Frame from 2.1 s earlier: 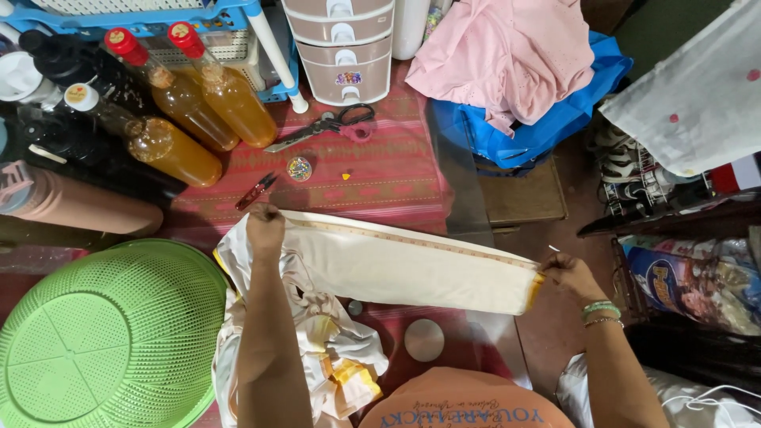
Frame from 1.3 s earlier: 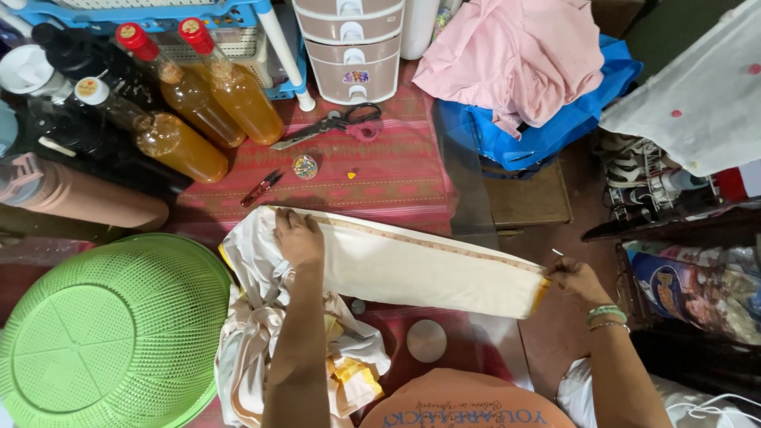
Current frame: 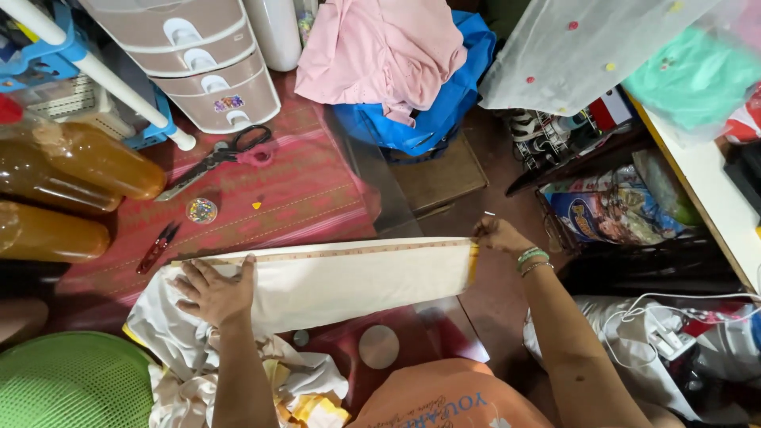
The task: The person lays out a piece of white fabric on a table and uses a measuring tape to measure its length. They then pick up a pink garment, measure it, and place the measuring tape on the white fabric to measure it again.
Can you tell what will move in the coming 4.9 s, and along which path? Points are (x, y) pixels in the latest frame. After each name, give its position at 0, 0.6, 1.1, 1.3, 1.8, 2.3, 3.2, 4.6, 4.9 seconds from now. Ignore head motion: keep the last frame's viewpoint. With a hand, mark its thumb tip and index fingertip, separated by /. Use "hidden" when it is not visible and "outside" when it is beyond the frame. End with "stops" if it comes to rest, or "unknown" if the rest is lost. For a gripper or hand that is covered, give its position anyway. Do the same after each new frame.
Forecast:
left hand: (252, 257)/(194, 260) (253, 259)/(196, 260) (252, 260)/(196, 261) (252, 259)/(195, 261) (253, 259)/(197, 262) (252, 257)/(196, 261) (247, 256)/(189, 263) (250, 254)/(192, 261) (235, 258)/(183, 260)
right hand: (475, 243)/(471, 233) (476, 244)/(471, 235) (475, 242)/(471, 235) (478, 242)/(471, 234) (480, 236)/(476, 227) (474, 236)/(473, 230) (473, 237)/(470, 231) (478, 229)/(481, 230) (477, 227)/(473, 221)

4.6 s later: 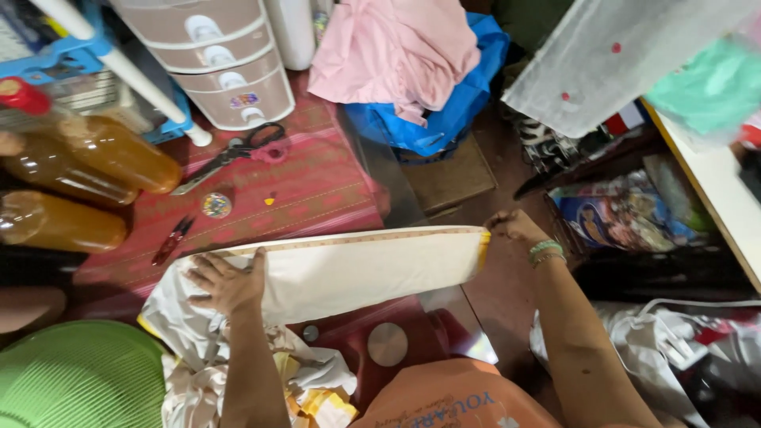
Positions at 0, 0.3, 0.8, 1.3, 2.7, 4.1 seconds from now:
right hand: (487, 229)/(490, 230) (486, 227)/(482, 221) (485, 217)/(482, 211) (485, 225)/(483, 222) (480, 220)/(475, 213) (478, 216)/(474, 212)

